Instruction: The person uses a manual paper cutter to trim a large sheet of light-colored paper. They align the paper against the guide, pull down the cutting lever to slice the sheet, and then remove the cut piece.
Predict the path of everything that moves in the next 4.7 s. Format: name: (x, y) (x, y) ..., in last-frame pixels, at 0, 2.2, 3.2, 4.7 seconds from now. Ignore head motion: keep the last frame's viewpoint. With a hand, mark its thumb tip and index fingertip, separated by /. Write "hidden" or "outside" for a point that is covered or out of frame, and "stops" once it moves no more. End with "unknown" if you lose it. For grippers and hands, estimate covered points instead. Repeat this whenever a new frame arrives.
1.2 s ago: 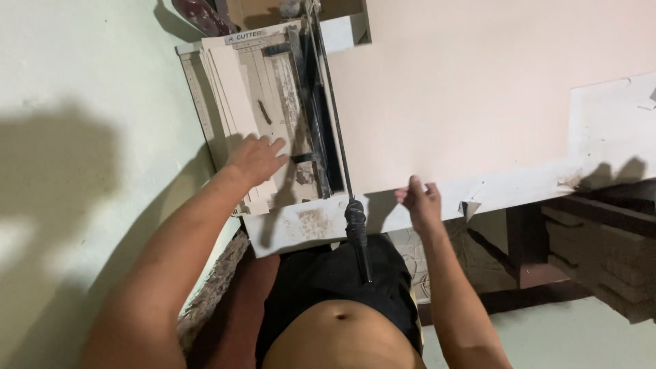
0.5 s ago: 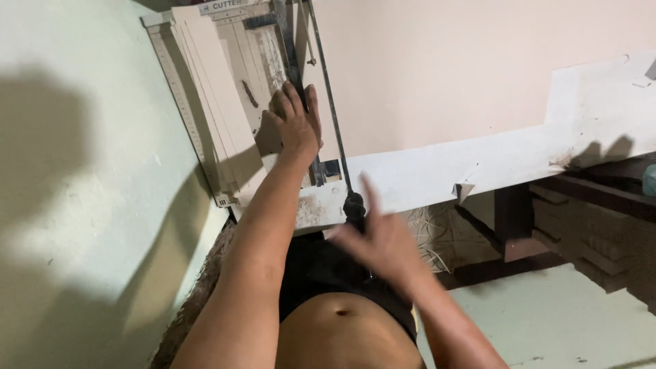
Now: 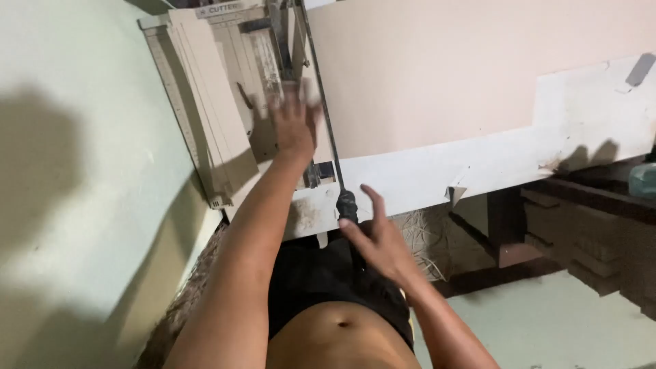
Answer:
large beige paper sheet: (422, 72) (541, 81) (442, 96) (420, 80)
left hand: (313, 143)/(316, 98) (238, 146)/(198, 111) (269, 165)/(239, 124) (314, 146)/(304, 86)
right hand: (339, 223)/(361, 188) (629, 3)/outside (398, 165)/(401, 163) (359, 154)/(358, 173)

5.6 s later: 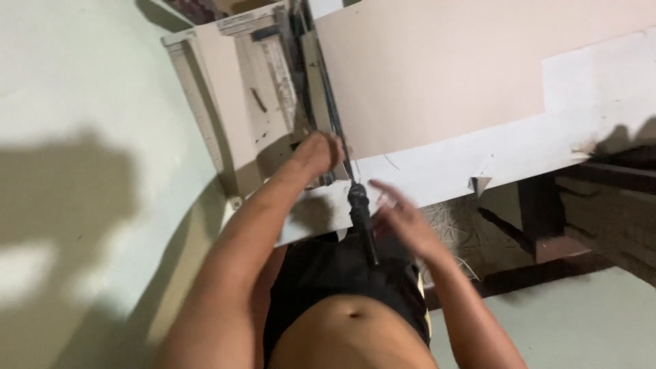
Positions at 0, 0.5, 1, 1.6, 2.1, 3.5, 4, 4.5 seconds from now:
paper cutter lever with black handle: (358, 197) (358, 197) (358, 197) (358, 197) (354, 184) (361, 195) stops
large beige paper sheet: (433, 68) (437, 77) (421, 73) (415, 65) (411, 61) stops
beige paper strip: (320, 97) (214, 116) (211, 107) hidden hidden hidden hidden hidden
left hand: (345, 146)/(336, 149) (273, 163)/(276, 154) (244, 114)/(198, 88) (325, 139)/(311, 84) (323, 137)/(311, 86) (328, 140)/(314, 90) (329, 141)/(317, 87) (340, 136)/(343, 119)
right hand: (380, 191)/(375, 178) (419, 148)/(418, 155) (392, 147)/(391, 151) (380, 146)/(379, 161) (354, 208)/(358, 178) (377, 150)/(376, 159) (354, 211)/(360, 178) (360, 208)/(370, 180)

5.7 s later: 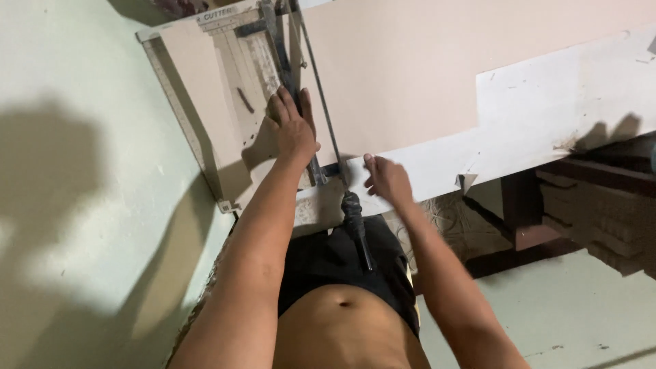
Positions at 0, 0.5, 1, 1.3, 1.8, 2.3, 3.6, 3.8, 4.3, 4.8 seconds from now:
paper cutter lever with black handle: (351, 205) (344, 197) (352, 203) (352, 203) (352, 203) (352, 203) (352, 203) (352, 203) (352, 203) (346, 184)
large beige paper sheet: (390, 72) (390, 72) (390, 72) (396, 75) (387, 75) (381, 76) (390, 76) (387, 92) (374, 67) (374, 67)
beige paper strip: hidden (305, 84) (313, 93) (242, 112) (211, 111) hidden hidden hidden hidden hidden
left hand: (315, 144)/(301, 92) (316, 144)/(303, 91) (317, 113)/(306, 114) (284, 176)/(284, 184) (305, 148)/(306, 118) (316, 141)/(302, 90) (253, 171)/(258, 175) (252, 167)/(261, 162) (319, 145)/(304, 94) (315, 145)/(304, 93)
right hand: (363, 162)/(363, 170) (344, 216)/(350, 182) (347, 235)/(365, 189) (393, 144)/(401, 148) (375, 150)/(372, 152) (346, 207)/(361, 170) (404, 136)/(405, 143) (396, 154)/(398, 161) (370, 147)/(367, 164) (350, 206)/(352, 177)

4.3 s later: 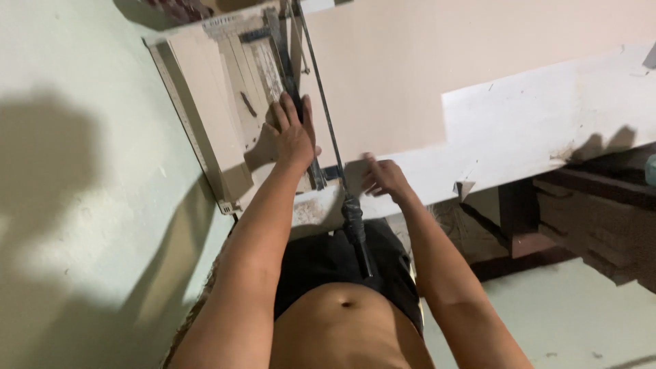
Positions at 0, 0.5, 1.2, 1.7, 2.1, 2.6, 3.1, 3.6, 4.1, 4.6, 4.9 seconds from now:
paper cutter lever with black handle: (351, 209) (344, 189) (353, 208) (353, 208) (353, 208) (346, 194) (356, 208) (356, 208) (356, 208) (351, 204) (352, 194)
large beige paper sheet: (371, 80) (371, 80) (380, 80) (361, 86) (369, 85) (369, 85) (369, 85) (373, 87) (358, 88) (361, 81) (361, 81)
beige paper strip: hidden (311, 86) (220, 108) (209, 105) (209, 105) hidden hidden hidden hidden hidden hidden
beige paper strip: hidden hidden hidden hidden hidden (315, 96) (311, 118) (225, 116) (217, 104) (217, 104) hidden
left hand: (318, 151)/(305, 101) (314, 151)/(305, 100) (247, 165)/(251, 172) (323, 152)/(306, 104) (318, 149)/(306, 99) (318, 152)/(308, 100) (331, 162)/(327, 172) (255, 168)/(259, 168) (326, 145)/(311, 100) (321, 144)/(308, 90) (322, 145)/(310, 91)
right hand: (368, 154)/(365, 170) (347, 211)/(350, 183) (401, 142)/(401, 152) (373, 155)/(370, 161) (344, 216)/(356, 176) (348, 212)/(352, 182) (390, 181)/(401, 158) (422, 132)/(428, 110) (405, 140)/(410, 117) (335, 229)/(356, 185) (345, 215)/(355, 188)

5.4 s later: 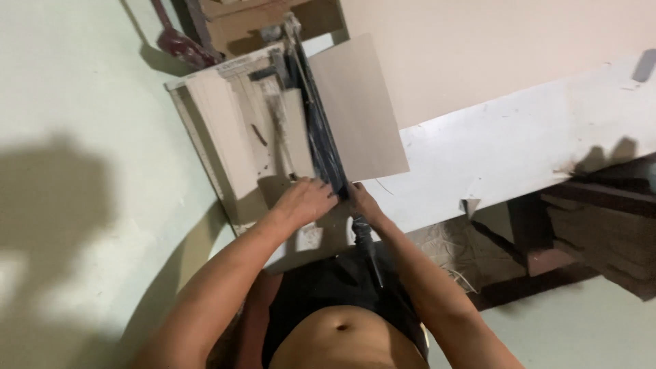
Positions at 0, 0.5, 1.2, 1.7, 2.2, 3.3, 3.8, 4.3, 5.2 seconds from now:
large beige paper sheet: (361, 111) (364, 117) (348, 122) (351, 119) (351, 119) (338, 121) (344, 120) (344, 120) (327, 134)
beige paper strip: (298, 149) (230, 138) (232, 139) hidden hidden hidden hidden hidden hidden
beige paper strip: hidden hidden hidden hidden (316, 130) (228, 135) hidden hidden hidden
beige paper strip: hidden hidden hidden hidden hidden hidden (315, 120) (318, 127) (229, 135)
left hand: (325, 195)/(324, 200) (252, 187)/(257, 190) (331, 174)/(313, 131) (324, 174)/(311, 126) (330, 161)/(325, 154) (326, 172)/(311, 135) (324, 171)/(313, 124) (326, 185)/(335, 166) (292, 185)/(301, 171)
right hand: (342, 197)/(341, 185) (390, 155)/(411, 137) (388, 168)/(388, 147) (344, 240)/(357, 208) (363, 210)/(370, 198) (372, 165)/(370, 145) (348, 236)/(357, 210) (362, 207)/(364, 198) (351, 171)/(357, 155)

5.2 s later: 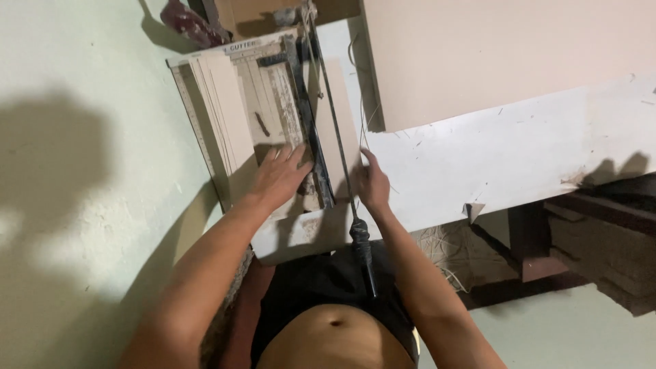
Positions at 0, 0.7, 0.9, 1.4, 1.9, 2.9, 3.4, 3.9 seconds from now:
paper cutter lever with black handle: (359, 231) (360, 226) (350, 218) (355, 221) (361, 230) (361, 230) (361, 230) (355, 229)
large beige paper sheet: (334, 128) (342, 116) (342, 116) (342, 116) (346, 116) (324, 122) (325, 116) (325, 116)
beige paper strip: hidden hidden (321, 111) (321, 111) (291, 139) (230, 122) stops
left hand: (295, 180)/(304, 166) (328, 164)/(316, 119) (328, 166)/(319, 116) (327, 167)/(319, 117) (319, 202)/(319, 202) (309, 166)/(314, 156) (327, 164)/(317, 127) (326, 167)/(319, 118)
right hand: (356, 169)/(363, 153) (357, 218)/(367, 184) (344, 233)/(357, 212) (347, 234)/(359, 210) (363, 177)/(368, 164) (344, 172)/(342, 160) (347, 168)/(344, 170) (344, 253)/(363, 214)

